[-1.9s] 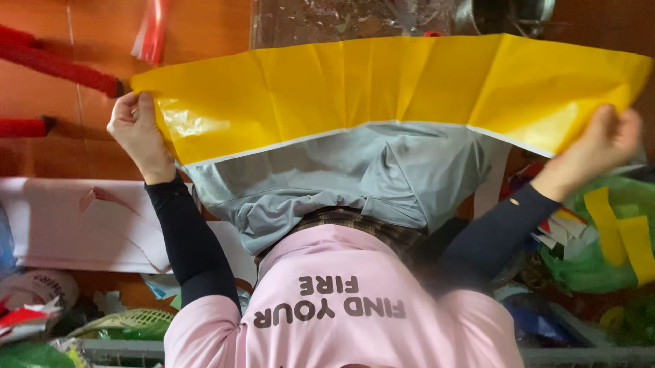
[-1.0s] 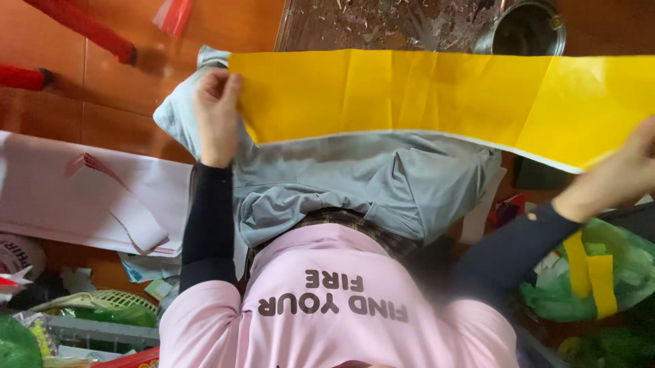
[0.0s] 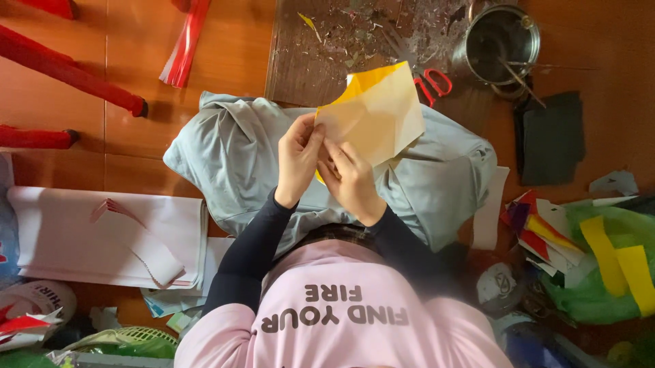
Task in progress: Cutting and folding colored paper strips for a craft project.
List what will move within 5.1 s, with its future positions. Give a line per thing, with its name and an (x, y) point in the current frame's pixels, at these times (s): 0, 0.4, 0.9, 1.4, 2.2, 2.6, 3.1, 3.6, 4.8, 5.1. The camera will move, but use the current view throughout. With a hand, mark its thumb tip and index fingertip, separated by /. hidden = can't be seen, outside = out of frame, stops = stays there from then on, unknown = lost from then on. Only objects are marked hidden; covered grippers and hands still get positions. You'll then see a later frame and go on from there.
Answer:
yellow paper sheet with white backing: (374, 118) (381, 106) (409, 105) (364, 93) (377, 62) (356, 74) (286, 52) (297, 77) outside (328, 7)
red-handled scissors: (430, 84) (430, 84) (430, 84) (430, 84) (430, 84) (430, 84) (422, 75) (432, 87) (450, 87) (450, 87)
left hand: (321, 127)/(323, 116) (332, 135)/(332, 125) (338, 147)/(340, 141) (289, 107)/(274, 88) (321, 118)/(319, 110) (316, 99)/(317, 102) (231, 71)/(231, 75) (243, 85)/(244, 88) (298, 41)/(295, 59) (299, 84)/(297, 96)
right hand: (324, 159)/(327, 137) (351, 132)/(353, 123) (348, 131)/(355, 135) (389, 106)/(392, 99) (433, 70)/(420, 70) (428, 83)/(419, 82) (416, 90)/(420, 87) (412, 101)/(426, 96) (368, 56)/(372, 43) (349, 94)/(354, 94)

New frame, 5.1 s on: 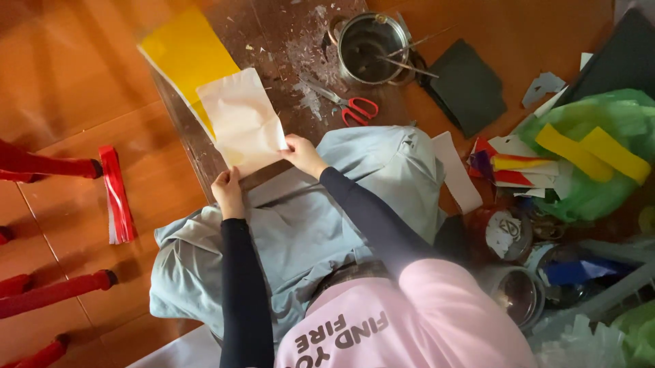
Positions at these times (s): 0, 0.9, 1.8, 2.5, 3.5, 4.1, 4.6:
yellow paper sheet with white backing: (220, 97) (223, 92) (246, 111) (249, 126) (280, 172) (305, 172) (309, 181)
left hand: (234, 166)/(239, 176) (238, 163)/(245, 169) (251, 158)/(258, 164) (242, 161)/(226, 157) (253, 158)/(248, 142) (274, 167)/(267, 147) (272, 174)/(272, 161)
right hand: (278, 151)/(282, 148) (284, 141)/(285, 147) (288, 151)/(286, 149) (296, 163)/(297, 163) (337, 195)/(344, 202) (357, 159)/(336, 139) (335, 158)/(330, 140)

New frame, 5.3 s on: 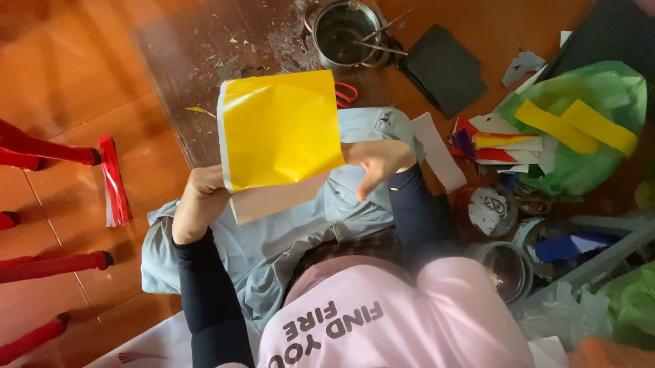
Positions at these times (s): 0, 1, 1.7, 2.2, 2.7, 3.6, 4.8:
yellow paper sheet with white backing: (280, 138) (251, 150) (258, 132) (277, 149) (282, 150) (273, 164) (289, 190)
left hand: (240, 183)/(252, 175) (189, 168)/(199, 160) (198, 170)/(195, 156) (245, 204)/(233, 165) (232, 171)/(202, 149) (241, 149)/(243, 150) (261, 189)/(265, 170)
right hand: (349, 189)/(317, 165) (303, 171)/(291, 134) (323, 112)/(322, 101) (336, 102)/(338, 96) (317, 117)/(326, 114) (307, 139)/(314, 135) (268, 172)/(278, 163)

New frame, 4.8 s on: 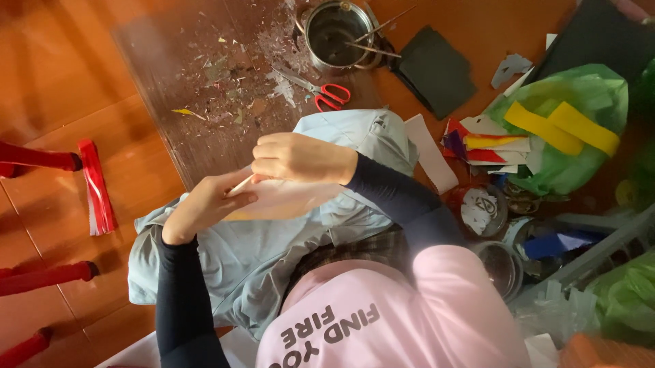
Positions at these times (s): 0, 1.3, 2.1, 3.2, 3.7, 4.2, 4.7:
yellow paper sheet with white backing: (281, 198) (232, 108) (225, 109) (249, 150) (240, 151) (217, 130) (174, 149)
left hand: (253, 198)/(256, 178) (216, 138)/(221, 135) (207, 144)/(217, 156) (220, 151)/(221, 148) (176, 157)/(181, 162) (181, 159)/(193, 143) (182, 164)/(182, 157)
right hand: (259, 182)/(269, 173) (231, 118)/(219, 93) (237, 92)/(227, 57) (211, 143)/(211, 131) (277, 131)/(268, 128) (259, 124)/(254, 123) (315, 95)/(315, 90)

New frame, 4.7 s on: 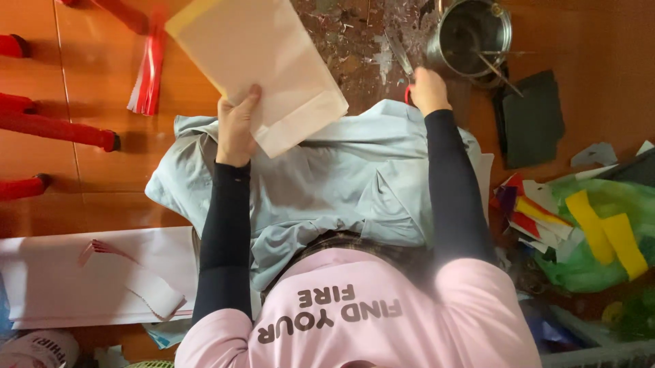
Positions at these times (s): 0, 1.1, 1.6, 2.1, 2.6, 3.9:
yellow paper sheet with white backing: (258, 66) (245, 73) (246, 70) (261, 82) (287, 101) (232, 81)
red-handled scissors: (411, 77) (336, 148) (336, 145) (339, 147) (349, 144) (431, 69)
left hand: (258, 87)/(260, 78) (227, 87)/(235, 74) (229, 87)/(238, 76) (250, 104)/(257, 94) (275, 125)/(281, 120) (234, 96)/(240, 89)
right hand: (405, 81)/(406, 75) (328, 172)/(327, 152) (328, 171)/(329, 154) (329, 161)/(330, 158) (338, 151)/(333, 141) (351, 85)/(354, 47)

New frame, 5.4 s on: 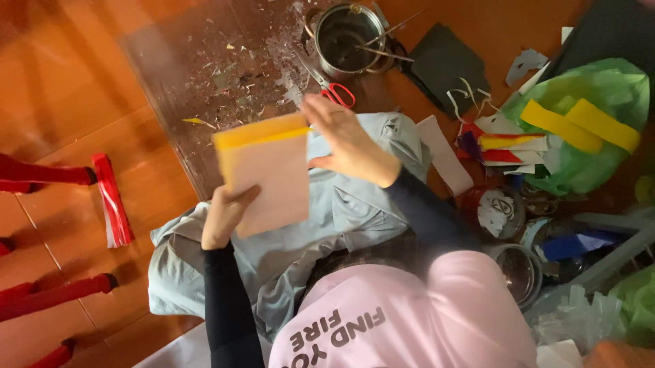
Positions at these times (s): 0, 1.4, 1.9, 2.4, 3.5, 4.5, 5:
yellow paper sheet with white backing: (266, 174) (249, 138) (253, 140) (253, 144) (256, 131) stops
left hand: (254, 190)/(256, 188) (223, 168)/(228, 170) (222, 171)/(222, 169) (233, 186)/(232, 162) (217, 148)/(219, 158) (218, 152)/(199, 139) (240, 147)/(234, 125)
right hand: (317, 158)/(314, 98) (296, 120)/(295, 113) (252, 165)/(233, 155) (253, 166)/(238, 157) (290, 106)/(294, 105) (290, 99)/(295, 99) (291, 98)/(294, 95)

